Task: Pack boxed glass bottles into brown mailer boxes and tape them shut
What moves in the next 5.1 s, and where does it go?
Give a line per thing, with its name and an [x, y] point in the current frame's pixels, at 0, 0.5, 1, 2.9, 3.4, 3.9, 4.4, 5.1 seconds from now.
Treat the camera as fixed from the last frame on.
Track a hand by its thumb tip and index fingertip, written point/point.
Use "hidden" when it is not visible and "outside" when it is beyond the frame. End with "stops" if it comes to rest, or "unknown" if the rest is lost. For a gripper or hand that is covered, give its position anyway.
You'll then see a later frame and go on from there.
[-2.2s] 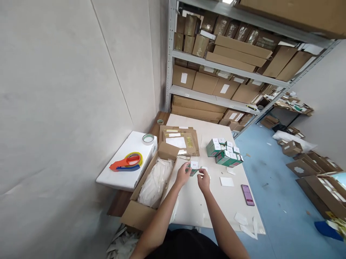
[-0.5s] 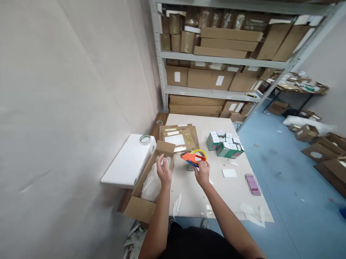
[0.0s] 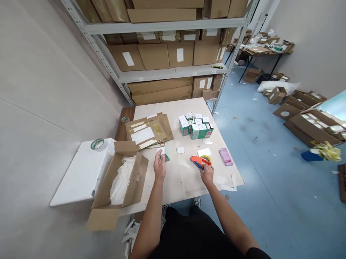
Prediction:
orange and blue tape dispenser: [201, 162] [214, 172] [217, 174] stops
small brown mailer box: [145, 134] [145, 134] [145, 134] [147, 133] [155, 122] [174, 132] [183, 158] [181, 171]
left hand: [163, 154]/[162, 150] [182, 150]/[179, 147] [164, 154]/[161, 149] [136, 136]/[136, 135] [137, 126]/[137, 125] [154, 138]/[151, 131] [167, 165]/[163, 162] [170, 176]/[164, 170]
right hand: [200, 168]/[201, 167] [214, 174]/[215, 172] [193, 152]/[192, 145] [153, 138]/[154, 135] [167, 125]/[173, 121] [192, 133]/[197, 128] [202, 160]/[204, 157] [197, 168]/[198, 159]

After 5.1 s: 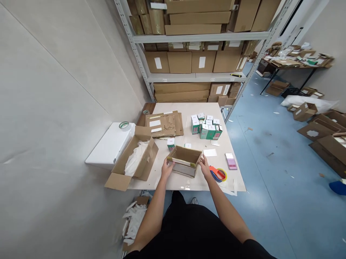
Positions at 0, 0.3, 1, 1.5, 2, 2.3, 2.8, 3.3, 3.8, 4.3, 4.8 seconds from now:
small brown mailer box: [184, 160] [186, 162] [187, 161] [186, 160] [186, 161] [187, 162] [188, 161] [187, 162] [189, 162] [187, 160] [179, 166]
left hand: [174, 162]/[170, 156] [176, 169]/[172, 161] [178, 168]/[177, 161] [173, 164]/[175, 160] unknown

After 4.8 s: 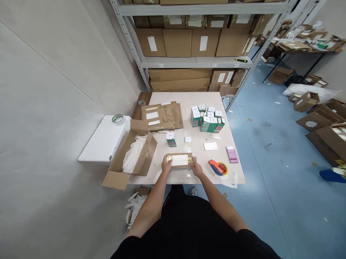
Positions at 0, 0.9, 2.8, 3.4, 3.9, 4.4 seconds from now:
orange and blue tape dispenser: [218, 168] [218, 165] [201, 159] [202, 159] [201, 159] [199, 157]
small brown mailer box: [180, 161] [192, 159] hidden [197, 159] stops
left hand: [172, 158]/[167, 154] [181, 155]/[176, 150] unknown
right hand: [191, 165]/[192, 157] [214, 171]/[215, 167] [201, 165]/[201, 164] [201, 165]/[201, 164] [199, 165]/[199, 162] [199, 163]/[199, 160]

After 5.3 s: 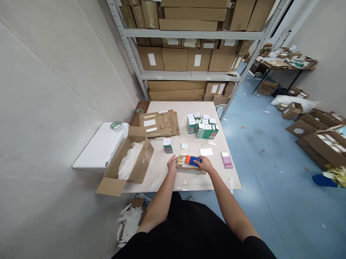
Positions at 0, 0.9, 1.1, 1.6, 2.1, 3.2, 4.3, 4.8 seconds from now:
orange and blue tape dispenser: [193, 160] [188, 161] [187, 162] [186, 162] [212, 163] [216, 166] stops
left hand: [178, 157]/[175, 155] [177, 161]/[175, 161] [177, 160]/[175, 160] [181, 158]/[179, 162] unknown
right hand: [195, 160]/[195, 159] [187, 160]/[191, 160] [187, 160]/[191, 160] [187, 161]/[192, 158] [212, 163]/[217, 163] [216, 166]/[221, 166] [196, 162]/[202, 163] [200, 163]/[203, 166]

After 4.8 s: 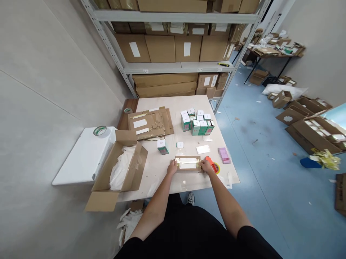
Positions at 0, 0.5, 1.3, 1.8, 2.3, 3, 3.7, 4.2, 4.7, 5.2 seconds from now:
small brown mailer box: [188, 164] [184, 161] [185, 158] [188, 163] [187, 164] [187, 166] [171, 168] [158, 183] [142, 198] [146, 187]
left hand: [176, 161]/[177, 161] [171, 160]/[169, 159] [176, 169]/[165, 159] [178, 165]/[179, 162] [180, 166]/[178, 168] [181, 176]/[181, 176] [168, 184]/[170, 183] [150, 202]/[152, 200] [136, 220]/[138, 218] [143, 211]/[144, 207]

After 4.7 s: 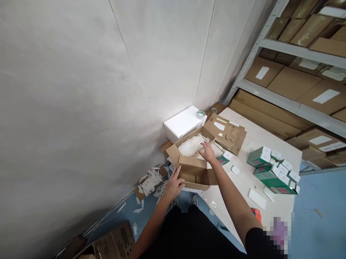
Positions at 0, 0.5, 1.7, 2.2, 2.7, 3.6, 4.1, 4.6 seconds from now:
small brown mailer box: [194, 175] [199, 169] [202, 168] [222, 176] [244, 190] [237, 182] stops
green and white bottle box: [225, 158] [225, 158] [225, 158] [225, 158] [225, 158] [223, 155] [218, 153] [237, 164]
piece of white packing padding: hidden [201, 136] [211, 157] [214, 176] [235, 186] [232, 183] stops
left hand: [183, 184]/[184, 184] [188, 183]/[190, 182] [192, 177]/[194, 177] [208, 182]/[211, 182] [226, 190]/[227, 189] [222, 153]/[219, 146] [219, 149]/[217, 143] [229, 154]/[229, 151]
right hand: [200, 151]/[200, 144] [199, 146]/[194, 139] [207, 155]/[205, 153] [230, 181]/[232, 173] [253, 197]/[254, 188] unknown

